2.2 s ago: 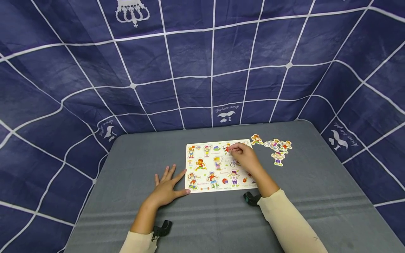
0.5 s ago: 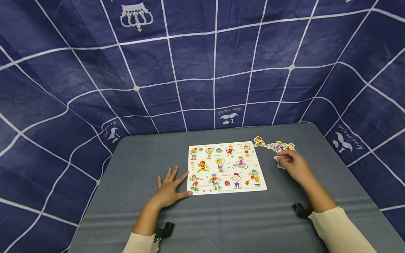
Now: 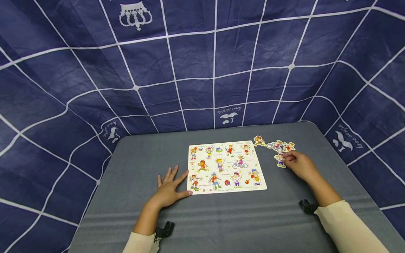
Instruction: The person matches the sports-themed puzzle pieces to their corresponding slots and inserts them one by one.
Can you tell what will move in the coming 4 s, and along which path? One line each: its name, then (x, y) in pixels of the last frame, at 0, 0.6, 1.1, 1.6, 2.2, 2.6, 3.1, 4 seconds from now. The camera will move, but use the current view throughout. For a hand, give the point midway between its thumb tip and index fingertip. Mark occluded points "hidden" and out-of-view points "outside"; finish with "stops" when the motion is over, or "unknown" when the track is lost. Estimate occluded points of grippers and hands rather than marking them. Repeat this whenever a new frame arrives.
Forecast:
puzzle piece of child in purple cap and shorts: (280, 161) (280, 160) (280, 161) (280, 160) (276, 159) (269, 160) (261, 164) (245, 175)
right hand: (284, 160) (281, 160) (281, 160) (283, 160) (277, 159) (271, 161) (261, 165) (243, 176)

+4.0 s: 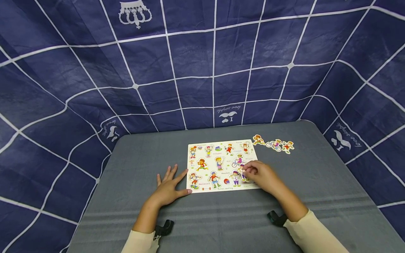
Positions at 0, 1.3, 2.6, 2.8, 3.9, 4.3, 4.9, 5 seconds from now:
puzzle piece of child in purple cap and shorts: (244, 174) (236, 178) stops
right hand: (243, 174) (236, 180) (234, 181) (234, 181) (237, 170) (242, 160) (256, 149) (261, 147)

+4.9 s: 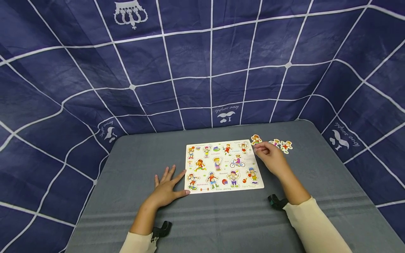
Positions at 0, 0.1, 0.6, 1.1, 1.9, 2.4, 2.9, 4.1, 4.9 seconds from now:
cyclist puzzle piece: (274, 143) (274, 143) (274, 143) (274, 143) (272, 145) (271, 145) (271, 143) (268, 140) (261, 144)
right hand: (254, 149) (259, 148) (271, 144) (275, 144) (274, 145) (274, 145) (275, 143) (270, 141) (263, 145)

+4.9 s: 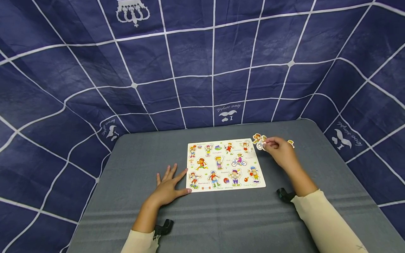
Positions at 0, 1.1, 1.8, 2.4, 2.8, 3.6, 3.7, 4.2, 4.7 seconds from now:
cyclist puzzle piece: (263, 143) (246, 158) (239, 161) stops
right hand: (265, 144) (246, 157) (240, 161) (238, 162) (237, 162) (242, 156) (244, 155) (253, 151) (269, 146)

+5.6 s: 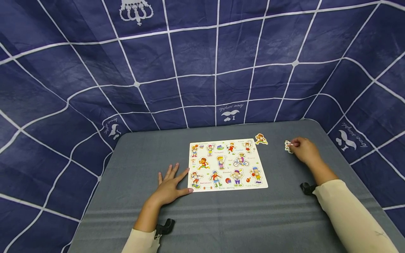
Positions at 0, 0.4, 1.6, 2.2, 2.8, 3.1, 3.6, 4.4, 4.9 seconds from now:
red-shirted soccer player puzzle piece: (290, 146) (290, 146) (286, 143) (273, 141) (259, 143) (253, 143) (244, 146) (232, 149) (231, 149)
right hand: (292, 146) (293, 147) (289, 143) (275, 141) (260, 142) (254, 143) (244, 145) (231, 148) (230, 148)

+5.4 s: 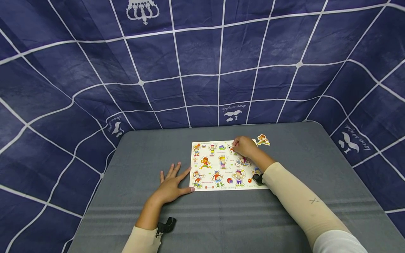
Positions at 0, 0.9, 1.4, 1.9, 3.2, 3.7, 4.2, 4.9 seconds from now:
orange-haired runner puzzle piece: (263, 140) (263, 140) (263, 140) (263, 140) (262, 140) (263, 140) (262, 140) (252, 142)
right hand: (233, 149) (236, 144) (246, 139) (257, 137) (264, 141) (265, 141) (264, 140) (253, 143)

